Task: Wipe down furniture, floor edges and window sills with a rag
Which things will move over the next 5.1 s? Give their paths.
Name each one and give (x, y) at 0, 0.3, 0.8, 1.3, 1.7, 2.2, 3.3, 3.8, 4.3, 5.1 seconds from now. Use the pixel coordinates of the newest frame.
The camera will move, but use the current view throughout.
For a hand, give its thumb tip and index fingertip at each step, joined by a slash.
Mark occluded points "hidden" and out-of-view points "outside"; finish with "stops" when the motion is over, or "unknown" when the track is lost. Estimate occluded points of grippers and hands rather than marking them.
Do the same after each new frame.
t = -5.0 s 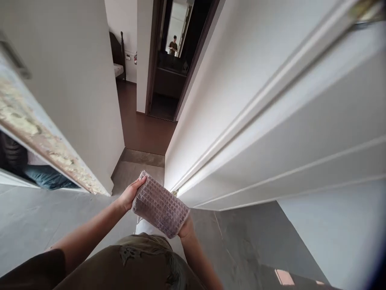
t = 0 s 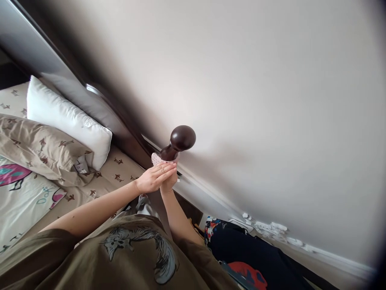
pink waffle-weave rag: (160, 160) (162, 168) (169, 152) (171, 147) (163, 166) (152, 157) (116, 97) (47, 8) (46, 14) outside
left hand: (165, 178)/(177, 170) (151, 176)/(160, 169) (153, 156)/(159, 144) (168, 163)/(174, 145) (152, 174)/(157, 162) (140, 162)/(150, 154) (90, 101)/(87, 79) outside (24, 21)/outside outside
right hand: (160, 165)/(166, 158) (164, 172)/(162, 167) (153, 156)/(153, 150) (169, 154)/(175, 146) (160, 171)/(171, 165) (142, 158)/(147, 153) (93, 88)/(99, 84) outside (26, 10)/(34, 1) outside

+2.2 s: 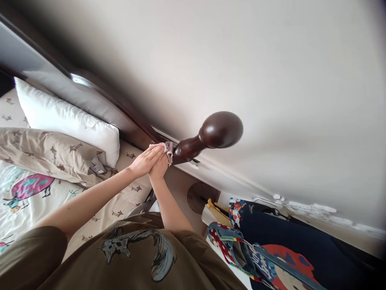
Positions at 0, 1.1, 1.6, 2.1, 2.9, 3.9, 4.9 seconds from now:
pink waffle-weave rag: (168, 151) (113, 87) outside outside outside outside outside
left hand: (156, 159)/(166, 149) (82, 99)/(69, 68) outside outside unknown
right hand: (157, 153)/(160, 147) (81, 80)/(87, 73) outside outside outside outside outside

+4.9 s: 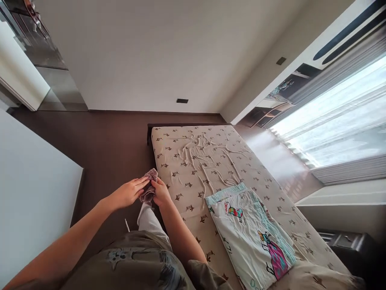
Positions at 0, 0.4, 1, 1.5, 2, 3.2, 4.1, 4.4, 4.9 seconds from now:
pink waffle-weave rag: (149, 184) (137, 112) (158, 88) (168, 102) (153, 119) (179, 126) (213, 125) (224, 124) (234, 125)
left hand: (143, 189)/(152, 181) (132, 115)/(135, 114) (155, 84)/(157, 88) (169, 101)/(169, 102) (158, 119)/(156, 120) (181, 122)/(181, 126) (214, 122)/(214, 125) (224, 122)/(225, 124) (235, 122)/(235, 125)
right hand: (148, 178)/(149, 176) (135, 112)/(136, 110) (157, 87)/(158, 88) (165, 101)/(168, 103) (155, 116)/(155, 121) (180, 124)/(182, 126) (214, 122)/(214, 124) (224, 123)/(224, 124) (233, 123)/(234, 125)

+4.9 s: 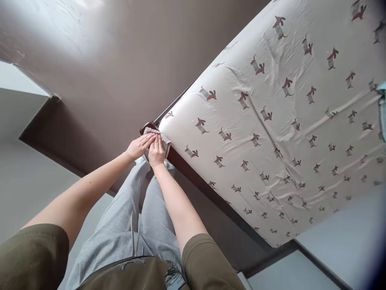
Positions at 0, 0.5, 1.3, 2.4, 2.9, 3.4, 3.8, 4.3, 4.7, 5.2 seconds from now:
pink waffle-weave rag: (158, 140) (153, 128) (142, 156) (161, 176) (185, 192) (241, 263) (261, 273) (280, 274) (276, 276) (275, 275)
left hand: (149, 144)/(155, 138) (138, 124)/(143, 121) (165, 128)/(166, 127) (179, 140)/(177, 141) (202, 163)/(199, 163) (258, 229)/(251, 222) (291, 250)/(288, 247) (280, 228)/(278, 227) (293, 238)/(291, 237) (290, 239)/(290, 238)
right hand: (152, 145)/(152, 137) (141, 125)/(138, 121) (144, 152)/(146, 151) (167, 173)/(169, 171) (194, 195)/(190, 188) (248, 269)/(243, 255) (263, 276)/(262, 270) (284, 276)/(278, 266) (279, 277)/(273, 269) (278, 276)/(273, 269)

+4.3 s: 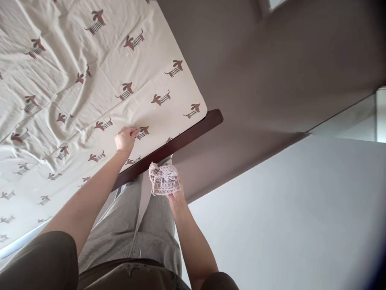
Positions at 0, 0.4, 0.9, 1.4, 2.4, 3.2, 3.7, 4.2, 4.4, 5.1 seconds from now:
pink waffle-weave rag: (165, 180) (188, 173) (195, 168) (199, 164) (165, 195) outside outside outside outside hidden
left hand: (135, 132)/(137, 132) (128, 132)/(128, 133) (170, 105)/(172, 102) (172, 112)/(174, 114) (86, 215)/(91, 221) outside outside outside outside unknown
right hand: (171, 174)/(165, 169) (193, 168)/(188, 166) (200, 163)/(197, 161) (203, 156)/(195, 156) (163, 187)/(157, 185) unknown

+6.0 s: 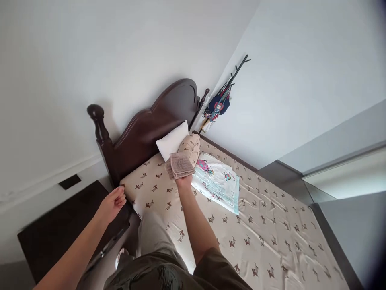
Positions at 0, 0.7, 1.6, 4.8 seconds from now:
pink waffle-weave rag: (180, 166) (192, 73) (161, 103) (93, 115)
left hand: (124, 189)/(119, 194) (190, 68)/(189, 72) (161, 100)/(161, 102) (78, 118)/(80, 124)
right hand: (188, 164)/(183, 159) (194, 76)/(190, 76) (155, 106)/(154, 109) (87, 112)/(86, 114)

